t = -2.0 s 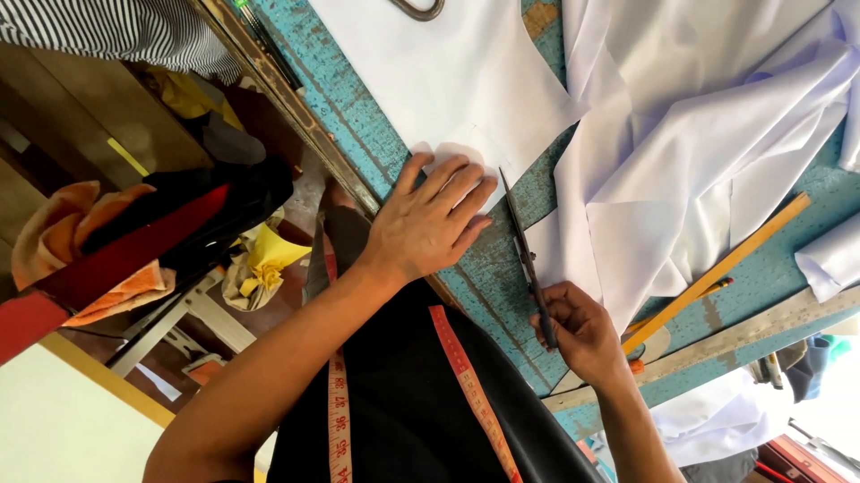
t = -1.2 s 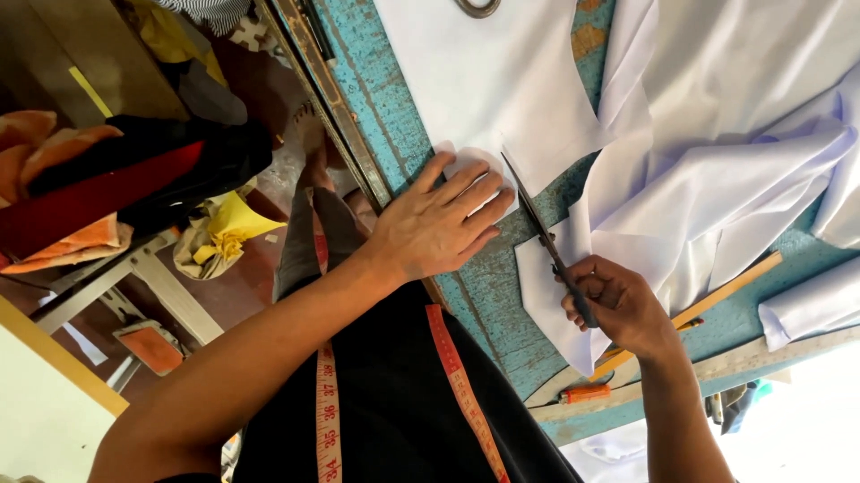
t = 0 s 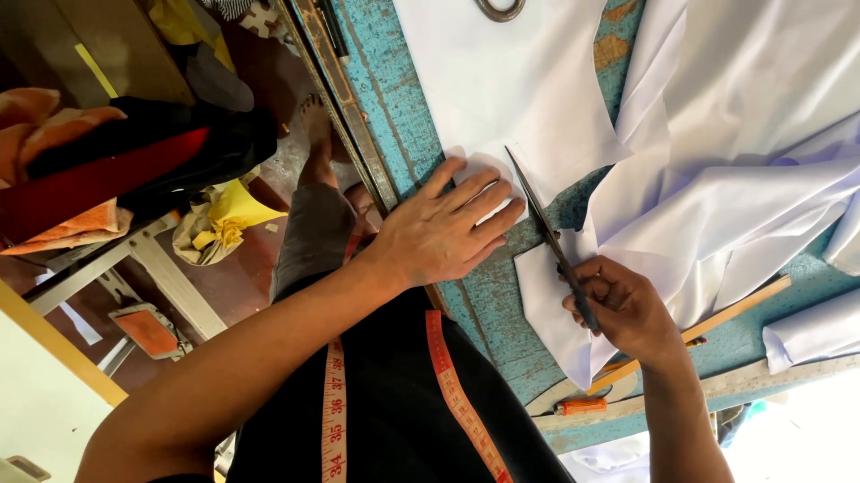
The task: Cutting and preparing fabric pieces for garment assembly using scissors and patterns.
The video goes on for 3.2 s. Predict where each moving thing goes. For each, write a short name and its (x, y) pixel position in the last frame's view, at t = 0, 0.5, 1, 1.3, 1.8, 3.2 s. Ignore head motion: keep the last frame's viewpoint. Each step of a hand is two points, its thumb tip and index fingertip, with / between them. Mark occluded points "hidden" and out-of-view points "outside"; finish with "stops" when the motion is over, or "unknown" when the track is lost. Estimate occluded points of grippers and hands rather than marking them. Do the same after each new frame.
black metal tailor's scissors: (551, 237) (559, 233) (577, 196) (577, 196) (560, 185) (527, 173)
left hand: (510, 235)/(526, 204) (509, 236)/(519, 205) (510, 225)/(518, 201) (507, 220)/(515, 199) (502, 217)/(513, 198) (505, 223)/(519, 214)
right hand: (571, 302)/(566, 288) (590, 300)/(586, 285) (621, 244)/(609, 235) (628, 238)/(610, 235) (607, 225)/(587, 212) (568, 219)/(557, 219)

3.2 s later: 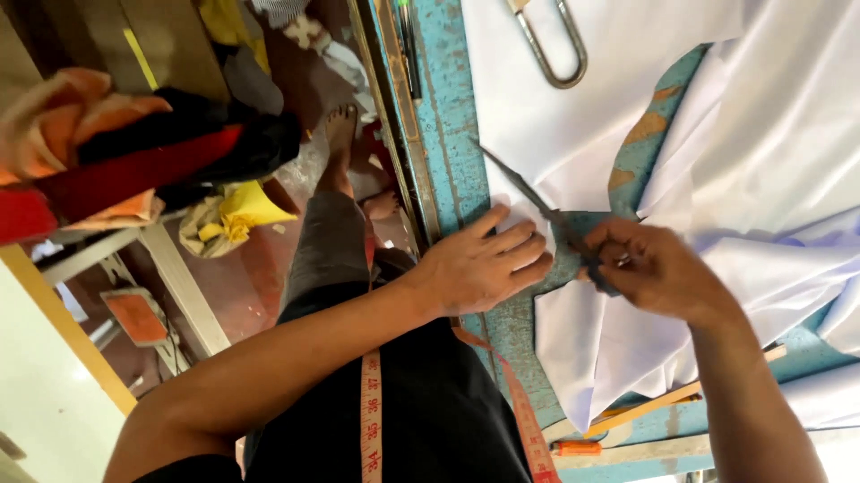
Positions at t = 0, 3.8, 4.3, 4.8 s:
black metal tailor's scissors: (558, 221) hidden hidden (603, 407)
small white fabric scrap: (517, 208) (488, 356) (492, 358) (388, 284)
left hand: (535, 266)/(549, 259) (472, 251)/(499, 201) (476, 324)/(486, 299) (373, 264)/(369, 249)

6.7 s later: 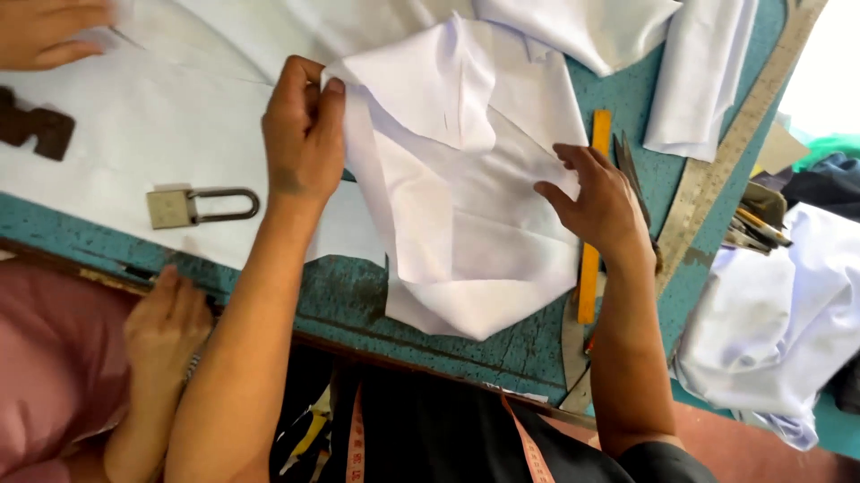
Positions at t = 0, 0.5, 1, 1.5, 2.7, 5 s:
large white satin fabric: (437, 148) (418, 125) (437, 119) (451, 134) (405, 17) outside
left hand: (333, 84)/(334, 99) (484, 229)/(487, 193) (471, 260)/(471, 226) (484, 295)/(466, 224) (457, 209)/(460, 199) outside
right hand: (542, 185)/(558, 148) (485, 157)/(481, 136) (483, 169)/(487, 160) (629, 30)/(653, 29) outside unknown

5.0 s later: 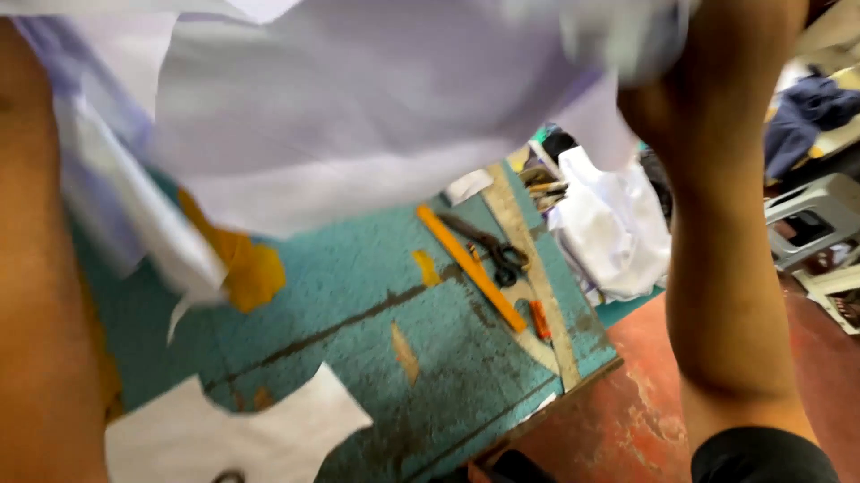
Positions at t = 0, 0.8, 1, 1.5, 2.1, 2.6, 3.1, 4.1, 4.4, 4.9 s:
large white satin fabric: (363, 107) (304, 265) (302, 266) (293, 261) (287, 235) (317, 227) (307, 234) (330, 227) (330, 236) (316, 243)
left hand: (69, 38)/(72, 25) (393, 383)/(374, 350) (383, 368)/(376, 359) (380, 299)/(360, 285) (359, 261)/(345, 266) (406, 307)/(409, 292) (406, 305)/(403, 305) (390, 332)/(387, 327) (394, 324)/(387, 327) (406, 350)/(395, 342)

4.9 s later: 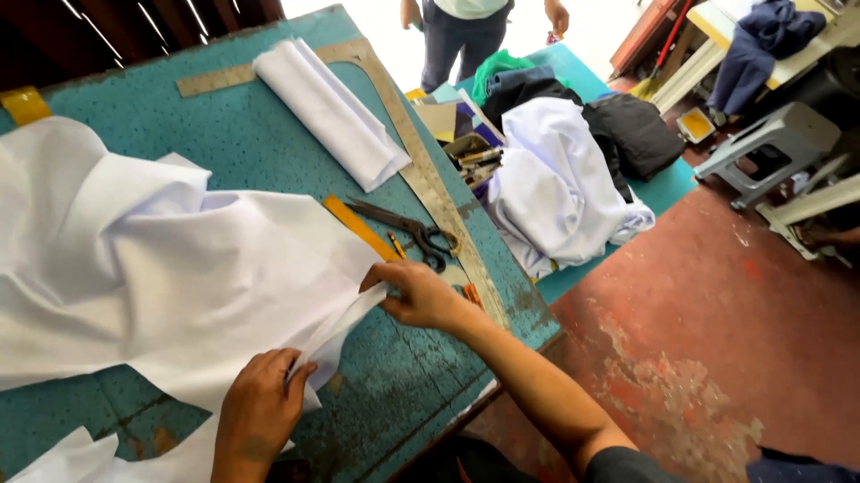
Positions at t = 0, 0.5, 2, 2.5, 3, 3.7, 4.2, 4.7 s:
large white satin fabric: (175, 268) (229, 279) (235, 249) (128, 276) outside (228, 292) (219, 268) (228, 279)
left hand: (312, 368)/(302, 358) (343, 377)/(350, 361) unknown
right hand: (393, 298)/(364, 293) (479, 237)/(476, 224) (292, 155)/(254, 145) (116, 112)/(154, 95) outside (412, 345)/(399, 357) (314, 217)/(328, 205) (325, 180)/(332, 172)

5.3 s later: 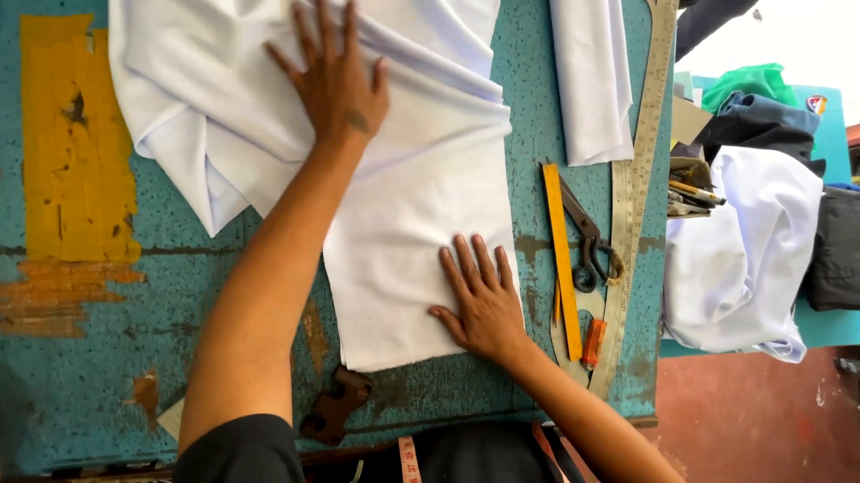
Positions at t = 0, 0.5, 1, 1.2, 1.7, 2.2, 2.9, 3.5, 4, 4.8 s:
large white satin fabric: (383, 148) (386, 141) (415, 219) (418, 240) (422, 248) (421, 220) (421, 262) (407, 216) (408, 229) (364, 116)
right hand: (428, 309)/(442, 249) (426, 329)/(436, 269) (473, 339)/(468, 310) (486, 357)/(481, 334) (488, 334)/(492, 336) (494, 346)/(490, 343) (494, 357)/(485, 354) (495, 350)/(495, 348) (512, 403)/(511, 404) (439, 258)/(445, 226)

